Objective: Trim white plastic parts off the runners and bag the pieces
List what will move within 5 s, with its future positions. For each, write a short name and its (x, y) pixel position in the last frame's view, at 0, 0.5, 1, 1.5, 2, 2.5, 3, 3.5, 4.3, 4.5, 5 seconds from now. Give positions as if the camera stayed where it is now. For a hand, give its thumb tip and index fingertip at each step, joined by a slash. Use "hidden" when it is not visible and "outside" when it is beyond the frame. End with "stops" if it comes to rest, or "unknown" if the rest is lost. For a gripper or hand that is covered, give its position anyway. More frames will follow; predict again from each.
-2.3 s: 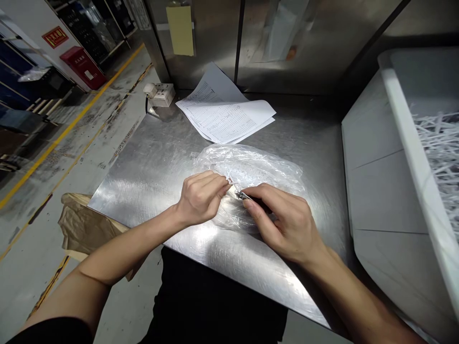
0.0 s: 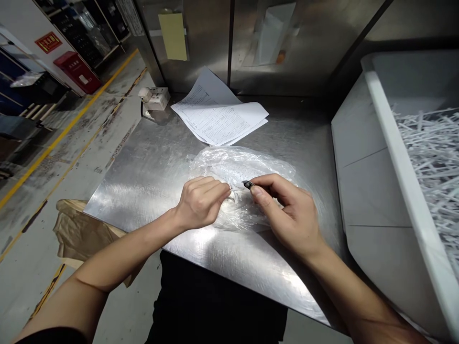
white plastic runner: (233, 193) (237, 197) (239, 199) (239, 200) (240, 199) (240, 199) (241, 199) (227, 191) (229, 187) (231, 190) (230, 192)
left hand: (226, 191)/(225, 198) (228, 197)/(227, 204) (229, 197)/(229, 206) (235, 200)/(230, 207) (234, 200)/(231, 206) (233, 201)/(228, 210) (237, 202)/(231, 209) (226, 190)/(235, 192) (225, 190)/(229, 197) (226, 192)/(230, 199) (228, 194)/(229, 202)
right hand: (253, 188)/(249, 189) (247, 195)/(242, 195) (246, 196)/(240, 196) (246, 192)/(242, 196) (250, 188)/(246, 188) (250, 190)/(245, 191) (248, 188)/(245, 193) (259, 184)/(254, 185) (252, 192)/(244, 194) (251, 194)/(244, 195) (250, 196)/(245, 197)

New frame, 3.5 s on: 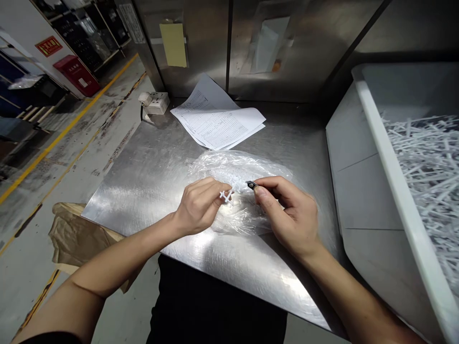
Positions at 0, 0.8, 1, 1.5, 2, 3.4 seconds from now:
small black cutters: (255, 186) (250, 196) (250, 196) (249, 198) (242, 197) (244, 201)
left hand: (225, 194)/(235, 195) (224, 193)/(228, 201) (226, 195)/(229, 202) (228, 198)/(229, 206) (226, 191)/(226, 195) (224, 190)/(223, 197)
right hand: (258, 188)/(253, 189) (251, 196)/(243, 197) (250, 198)/(243, 199) (249, 199)/(244, 201) (241, 193)/(243, 205) (245, 204)/(239, 203)

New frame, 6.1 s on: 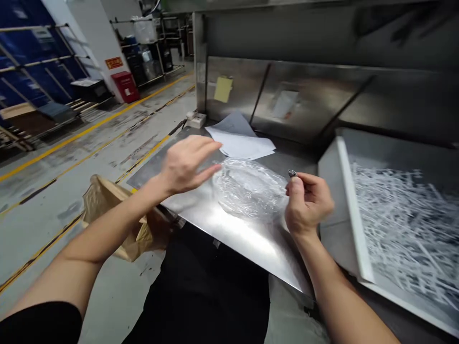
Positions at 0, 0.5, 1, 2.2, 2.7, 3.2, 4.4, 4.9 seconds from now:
small black cutters: (293, 175) (293, 180) (258, 184) (255, 175) (269, 186) (264, 182) (260, 188) (259, 188)
white plastic runner: hidden hidden hidden hidden (277, 178) (252, 186) (250, 195) (251, 197)
left hand: (217, 166)/(220, 146) (258, 139)/(259, 141) (265, 163)/(275, 143) unknown
right hand: (293, 178)/(290, 173) (290, 182)/(284, 178) (258, 185)/(256, 186) (247, 178)/(253, 169) (259, 184)/(255, 181) (262, 185)/(261, 185) (259, 189)/(257, 189) (257, 188)/(255, 192)

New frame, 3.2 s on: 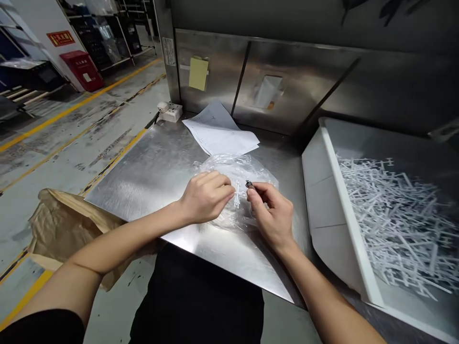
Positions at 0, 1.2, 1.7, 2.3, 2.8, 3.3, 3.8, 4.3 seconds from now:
small black cutters: (251, 186) (247, 194) (246, 194) (245, 195) (243, 198) (241, 195) (248, 193) (247, 194)
white plastic runner: (237, 193) (236, 203) (237, 204) (235, 205) (234, 202) (237, 207) (230, 191) (230, 190)
left hand: (233, 192)/(231, 193) (227, 199)/(230, 206) (228, 202)/(229, 209) (230, 200)/(228, 206) (229, 202)/(224, 209) (230, 204)/(227, 211) (226, 191)/(227, 197) (226, 191)/(226, 198)
right hand: (249, 191)/(247, 190) (246, 196)/(243, 196) (243, 195)/(241, 199) (243, 197)/(240, 198) (240, 200)/(239, 203) (240, 195)/(241, 206) (247, 194)/(245, 195) (246, 196)/(244, 199)

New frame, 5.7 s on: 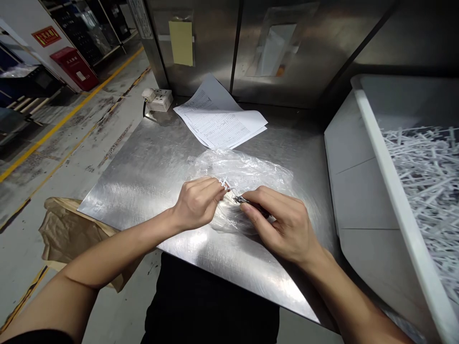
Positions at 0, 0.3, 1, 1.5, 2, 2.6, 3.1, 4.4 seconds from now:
small black cutters: (245, 201) (244, 201) (248, 191) (249, 189) (252, 191) (251, 192) stops
white plastic runner: (229, 190) (228, 189) (232, 193) (238, 201) stops
left hand: (223, 190)/(222, 200) (223, 190)/(221, 201) (226, 193)/(227, 196) (231, 202)/(232, 205) (231, 203)/(227, 209) (232, 203)/(226, 212) (229, 203)/(225, 214) (231, 202)/(231, 209)
right hand: (244, 204)/(242, 207) (243, 204)/(241, 207) (248, 192)/(248, 200) (249, 192)/(247, 196) (249, 194)/(248, 197) stops

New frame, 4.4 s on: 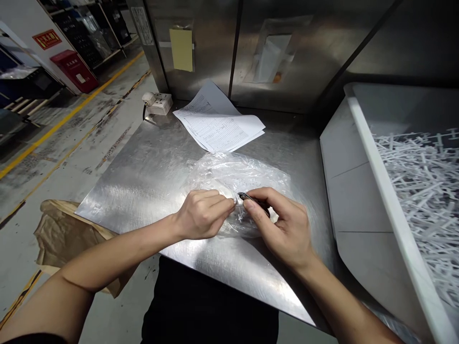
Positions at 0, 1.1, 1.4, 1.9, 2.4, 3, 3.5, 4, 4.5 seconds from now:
white plastic runner: (238, 205) (237, 207) (239, 209) (226, 191) stops
left hand: (230, 206)/(230, 212) (226, 206)/(224, 216) (231, 207)/(226, 215) (224, 196)/(227, 205) (227, 198)/(225, 209) (225, 194)/(223, 204) (225, 194)/(222, 204) (224, 195)/(221, 204) (224, 193)/(224, 197)

